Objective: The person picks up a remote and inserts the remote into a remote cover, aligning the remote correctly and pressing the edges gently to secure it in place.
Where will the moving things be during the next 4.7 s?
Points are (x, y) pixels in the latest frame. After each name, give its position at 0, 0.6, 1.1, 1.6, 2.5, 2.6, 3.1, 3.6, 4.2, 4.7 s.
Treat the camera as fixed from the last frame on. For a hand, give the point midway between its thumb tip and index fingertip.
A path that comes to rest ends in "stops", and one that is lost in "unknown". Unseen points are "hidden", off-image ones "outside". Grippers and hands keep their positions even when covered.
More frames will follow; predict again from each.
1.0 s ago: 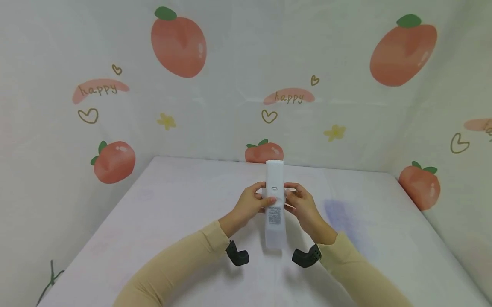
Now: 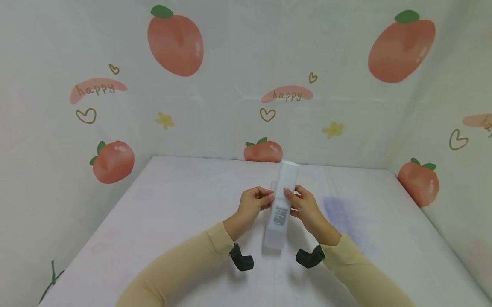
white remote in translucent cover: (281, 205) (277, 206) (279, 206) (269, 196) (276, 198) (274, 195) (274, 204) (278, 200) (276, 208) (274, 204)
left hand: (272, 195) (271, 187) (276, 196) (269, 186) (274, 187) (273, 184) (274, 192) (269, 195) (266, 194) (264, 192)

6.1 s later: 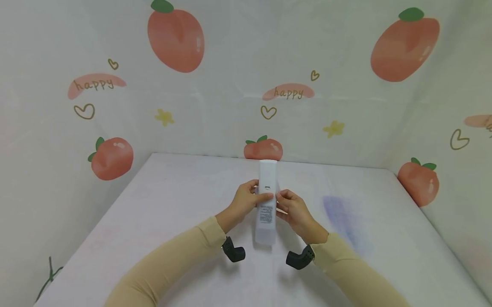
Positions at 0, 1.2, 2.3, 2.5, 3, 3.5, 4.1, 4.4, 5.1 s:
white remote in translucent cover: (267, 202) (271, 205) (275, 210) (274, 212) (269, 211) (275, 214) (272, 205) (267, 197) (273, 206)
right hand: (275, 196) (279, 187) (276, 194) (275, 194) (270, 194) (275, 195) (275, 185) (275, 192) (280, 193)

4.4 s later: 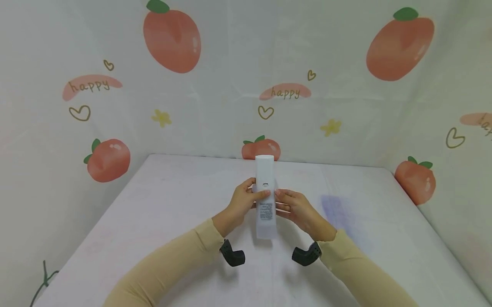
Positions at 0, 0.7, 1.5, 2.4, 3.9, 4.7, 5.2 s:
white remote in translucent cover: (265, 197) (271, 206) (267, 210) (273, 213) (274, 209) (271, 202) (270, 201)
left hand: (266, 188) (271, 196) (268, 202) (263, 199) (273, 198) (270, 188) (269, 188)

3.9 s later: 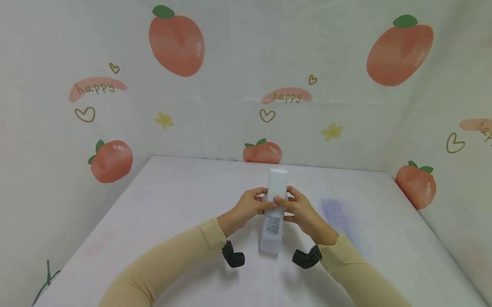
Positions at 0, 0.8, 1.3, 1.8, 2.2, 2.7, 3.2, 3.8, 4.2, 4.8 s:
left hand: (274, 200) (271, 190) (270, 190) (270, 198) (264, 196) (264, 196) (263, 194) (271, 199) (273, 200) (271, 192)

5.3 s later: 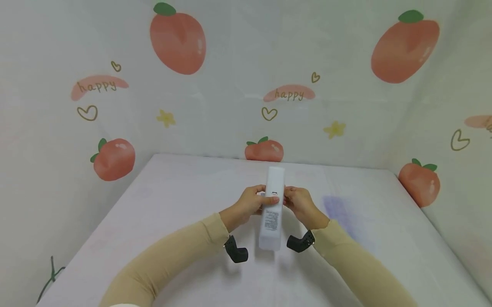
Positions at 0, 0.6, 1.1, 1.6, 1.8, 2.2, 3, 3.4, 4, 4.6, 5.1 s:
right hand: (280, 192) (277, 181) (280, 187) (277, 191) (274, 191) (270, 195) (278, 190) (281, 193) (278, 193) (277, 192) (270, 190)

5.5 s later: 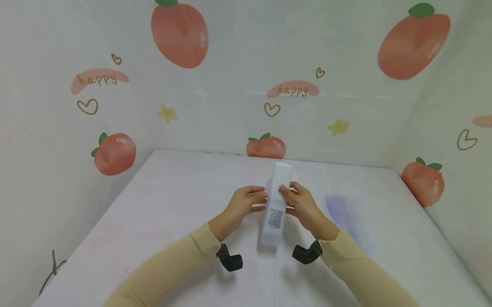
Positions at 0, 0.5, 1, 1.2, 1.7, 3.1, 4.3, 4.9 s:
left hand: (265, 193) (268, 195) (268, 188) (270, 192) (274, 192) (275, 189) (272, 190) (269, 198)

